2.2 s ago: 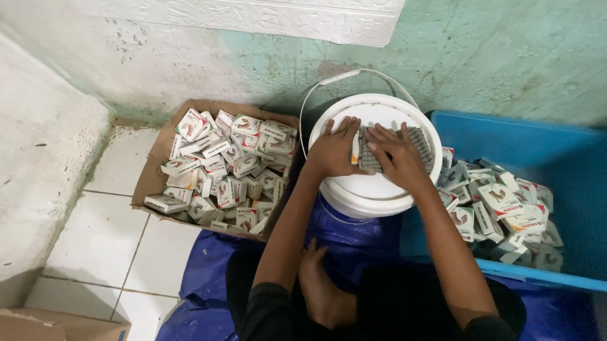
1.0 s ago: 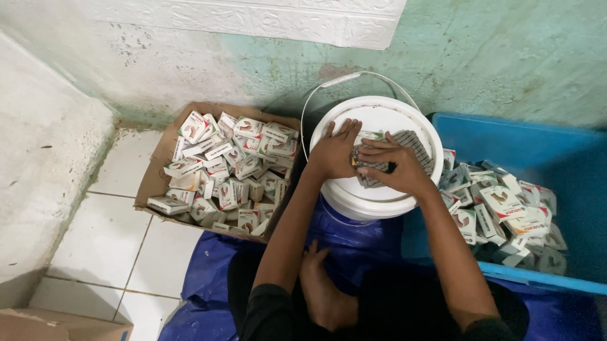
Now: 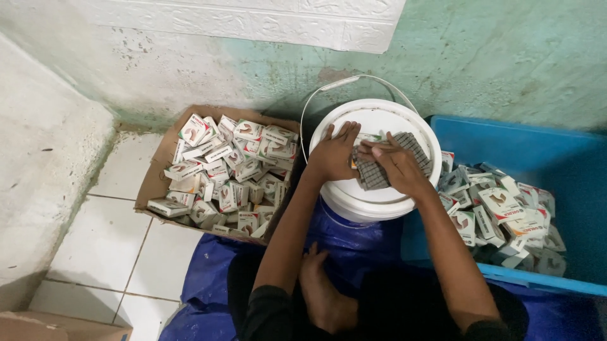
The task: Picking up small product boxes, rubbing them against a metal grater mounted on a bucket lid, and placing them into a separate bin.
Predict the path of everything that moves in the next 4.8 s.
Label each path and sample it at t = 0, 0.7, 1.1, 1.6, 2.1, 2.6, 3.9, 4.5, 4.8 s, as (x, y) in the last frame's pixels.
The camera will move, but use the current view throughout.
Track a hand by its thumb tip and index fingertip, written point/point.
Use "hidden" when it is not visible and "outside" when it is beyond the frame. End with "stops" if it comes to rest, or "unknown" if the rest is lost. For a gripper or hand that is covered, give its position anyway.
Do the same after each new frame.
right hand: (373, 149)/(361, 157) (370, 148)/(359, 155) (377, 142)/(367, 148) (369, 154)/(362, 163) (374, 144)/(366, 141) (369, 150)/(360, 156) stops

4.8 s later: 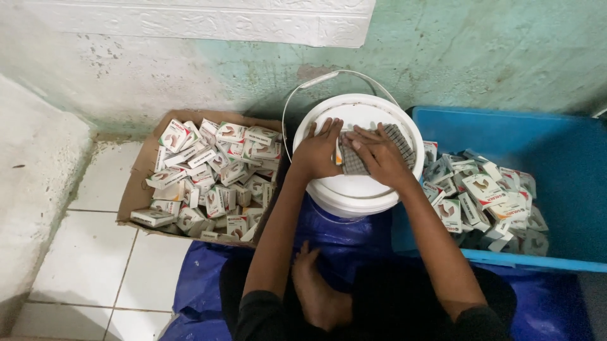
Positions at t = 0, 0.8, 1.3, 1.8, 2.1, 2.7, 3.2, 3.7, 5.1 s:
right hand: (353, 144)/(345, 148) (348, 150)/(345, 160) (341, 168)/(340, 151) (339, 170)/(339, 145) (341, 167)/(339, 147) (345, 160)/(340, 149) stops

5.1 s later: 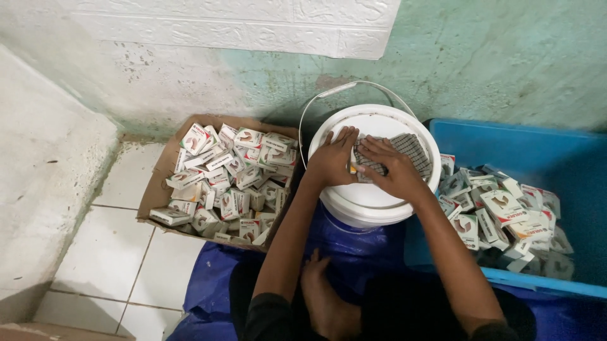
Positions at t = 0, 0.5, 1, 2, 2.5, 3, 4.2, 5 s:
gray checkered cloth: (394, 155) (392, 157) (393, 154) (393, 154) (391, 158) (398, 157) (403, 167) (402, 166)
small white printed product box: (356, 156) (361, 151) (356, 157) (356, 157) (361, 152) (363, 156) (361, 166) (357, 175)
left hand: (358, 179)/(357, 131) (360, 181)/(357, 131) (361, 181)/(358, 131) (358, 179)/(357, 131) (364, 182)/(356, 131) (372, 182)/(357, 133) (366, 181)/(363, 145) (360, 195)/(356, 150)
right hand: (359, 169)/(357, 152) (358, 178)/(355, 166) (358, 170)/(358, 150) (357, 172)/(357, 155) (359, 175)/(356, 168) (368, 166)/(381, 174) (378, 164)/(372, 149) (364, 195)/(350, 173)

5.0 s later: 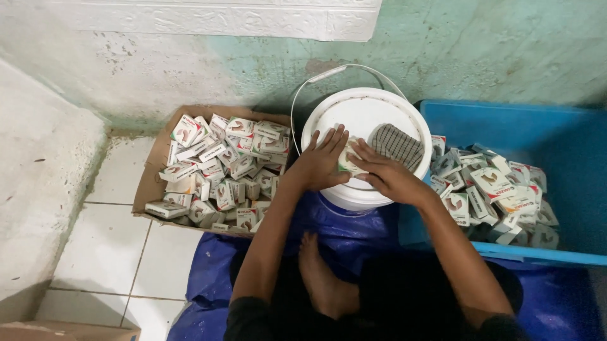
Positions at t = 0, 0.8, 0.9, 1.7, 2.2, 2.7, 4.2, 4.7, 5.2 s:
gray checkered cloth: (395, 147) (403, 130) (397, 130) (382, 136) (387, 131) (389, 132) (380, 133) stops
small white printed product box: (351, 158) (352, 145) stops
left hand: (354, 178)/(348, 134) (352, 168)/(348, 123) (359, 168)/(351, 122) (359, 167)/(348, 121) (357, 168)/(347, 115) (359, 169)/(348, 115) (355, 165)/(347, 116) (361, 167)/(347, 117) (360, 168)/(348, 118)
right hand: (358, 177)/(343, 156) (386, 134)/(388, 124) (365, 141)/(364, 132) (346, 178)/(341, 146) (345, 168)/(349, 129) (346, 167)/(351, 128) (345, 170)/(347, 137) (346, 178)/(344, 147) (345, 175)/(347, 138)

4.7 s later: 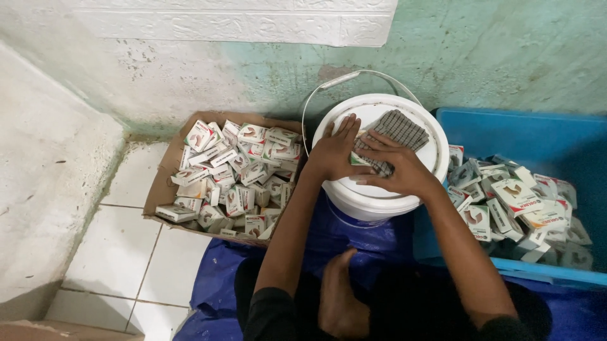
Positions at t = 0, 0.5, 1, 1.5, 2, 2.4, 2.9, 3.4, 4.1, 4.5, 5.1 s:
right hand: (357, 184)/(355, 151) (355, 181)/(359, 142) (358, 183)/(356, 156) (356, 183)/(357, 148) (356, 186)/(357, 148) (355, 183)/(362, 137) (356, 183)/(357, 152) (355, 183)/(360, 143) (357, 181)/(358, 148) stops

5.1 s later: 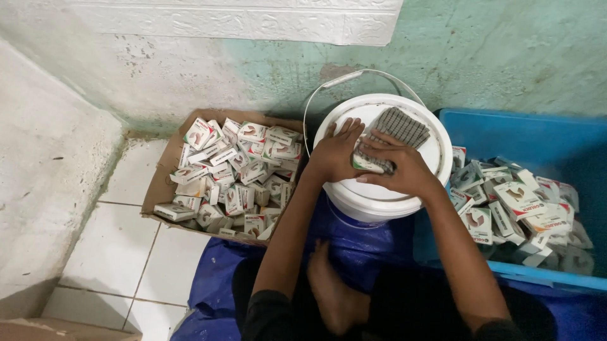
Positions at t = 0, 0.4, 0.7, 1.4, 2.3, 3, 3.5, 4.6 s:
right hand: (358, 182)/(359, 152) (358, 184)/(359, 153) (358, 183)/(358, 154) (359, 183)/(357, 156) (356, 185)/(360, 144) (358, 185)/(360, 144) (356, 183)/(358, 150) (358, 188)/(364, 140)

